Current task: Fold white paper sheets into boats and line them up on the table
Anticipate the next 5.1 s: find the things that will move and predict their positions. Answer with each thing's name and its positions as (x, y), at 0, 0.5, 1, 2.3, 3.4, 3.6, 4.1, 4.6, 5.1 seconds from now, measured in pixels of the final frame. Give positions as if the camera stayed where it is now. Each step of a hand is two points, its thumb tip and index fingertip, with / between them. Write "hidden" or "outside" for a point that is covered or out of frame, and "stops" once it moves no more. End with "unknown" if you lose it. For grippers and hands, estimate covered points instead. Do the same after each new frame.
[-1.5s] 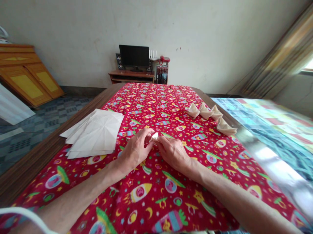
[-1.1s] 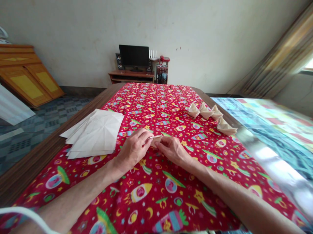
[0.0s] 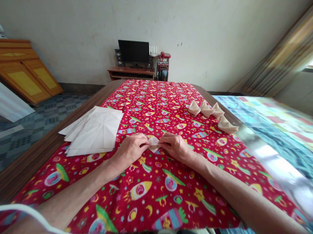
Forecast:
white folded paper boat: (154, 144) (153, 145) (153, 145) (156, 146) (158, 133) (158, 137) (162, 136) (163, 136) (158, 138)
left hand: (149, 145)/(151, 147) (149, 143)/(146, 147) (151, 143)/(144, 146) (156, 138)/(156, 140) (144, 130)/(143, 132) (143, 134)/(143, 136) (148, 143)/(164, 136) (147, 147)/(162, 138) (140, 149)/(157, 140)
right hand: (159, 144)/(158, 147) (158, 143)/(160, 144) (156, 142)/(161, 145) (158, 139)/(159, 141) (173, 128)/(173, 131) (172, 131)/(172, 134) (171, 132)/(172, 134) (172, 134)/(169, 135) (163, 151)/(160, 140)

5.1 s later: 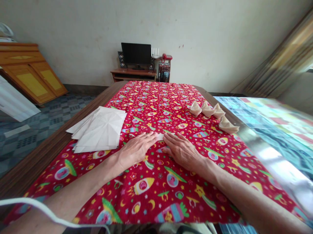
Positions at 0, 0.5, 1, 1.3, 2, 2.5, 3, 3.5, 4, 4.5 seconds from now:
white folded paper boat: (160, 137) (160, 138) (161, 138) (165, 129) (159, 140) (163, 143) (164, 144) (165, 138) (222, 109) (234, 116)
left hand: (142, 148)/(159, 140) (140, 145)/(152, 139) (149, 134)/(152, 138) (151, 126)/(156, 123) (160, 136)/(159, 139) (160, 140)/(164, 135) (165, 141)/(163, 145) (167, 140)/(165, 145) (167, 142)/(166, 141) (167, 145)/(166, 146)
right hand: (165, 149)/(162, 139) (172, 143)/(168, 141) (170, 138)/(168, 135) (173, 134)/(175, 137) (164, 139)/(166, 142) (170, 141)/(172, 146) (169, 141)/(172, 147) (167, 142)/(166, 144) (227, 111)/(225, 113) (237, 114)/(239, 118)

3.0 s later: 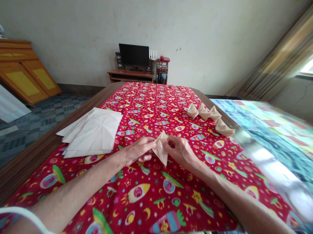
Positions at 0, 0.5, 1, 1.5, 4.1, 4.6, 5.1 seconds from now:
white folded paper boat: (161, 148) (161, 142) (219, 112) (230, 119) (223, 125) stops
left hand: (162, 144)/(160, 148) (164, 143)/(162, 149) (164, 146)/(163, 144) (164, 148)/(163, 149) (163, 148)/(163, 150) (133, 132)/(138, 130) (101, 147)/(104, 139)
right hand: (166, 144)/(170, 150) (164, 146)/(163, 148) (224, 114)/(222, 116) (233, 117)/(235, 121) (225, 120)/(226, 123) (191, 134)/(195, 139) (186, 138)/(189, 143)

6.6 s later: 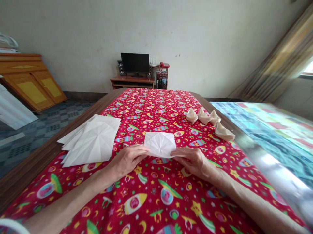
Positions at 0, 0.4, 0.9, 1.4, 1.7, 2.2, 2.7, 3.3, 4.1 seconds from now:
left hand: (147, 156)/(152, 156) (145, 156)/(145, 163) (147, 149)/(140, 156) (160, 156)/(166, 150) (162, 162)/(169, 152) (162, 162)/(169, 151) (161, 163)/(170, 155) (160, 166)/(169, 155) (140, 165)/(148, 159)
right hand: (177, 159)/(171, 159) (177, 154)/(179, 160) (174, 144)/(177, 149) (173, 145)/(177, 150) (172, 144)/(177, 150) (173, 144)/(177, 149) (174, 144)/(177, 145) (170, 175)/(167, 154) (176, 167)/(170, 156)

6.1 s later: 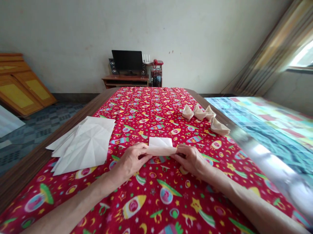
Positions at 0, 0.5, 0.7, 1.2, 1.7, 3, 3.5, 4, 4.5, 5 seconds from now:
creased white paper sheet: (161, 147) (160, 146) (160, 146) (160, 146) (161, 145) (161, 146) (161, 145) (165, 133) (161, 145) (161, 145)
left hand: (151, 153)/(154, 155) (152, 147)/(147, 153) (153, 146)/(147, 153) (152, 145)/(154, 138) (161, 158)/(170, 149) (144, 163)/(152, 155) (144, 161)/(151, 153) (140, 152)/(149, 138) (155, 159)/(160, 157) (155, 153)/(150, 160)
right hand: (173, 155)/(174, 159) (172, 147)/(176, 154) (172, 146)/(176, 152) (172, 146)/(176, 150) (171, 145)/(176, 149) (177, 164)/(171, 155) (171, 143)/(175, 147) (177, 139)/(177, 143) (165, 157)/(166, 160) (173, 164)/(167, 160)

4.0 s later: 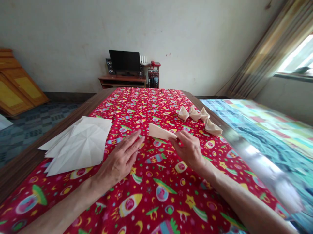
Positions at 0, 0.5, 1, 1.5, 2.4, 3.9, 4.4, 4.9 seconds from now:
creased white paper sheet: (161, 133) (157, 145) stops
left hand: (137, 152)/(146, 137) (152, 159)/(156, 157) (151, 153)/(147, 159) (150, 153)/(145, 159) (150, 155)/(143, 159) (149, 155)/(142, 160) (150, 159)/(160, 155) (145, 165)/(161, 156)
right hand: (173, 139)/(173, 142) (161, 157)/(162, 159) (169, 163)/(163, 159) (169, 165)/(162, 157) (167, 155)/(166, 155) (166, 160)/(162, 158) (166, 161)/(164, 160) (166, 163)/(164, 161)

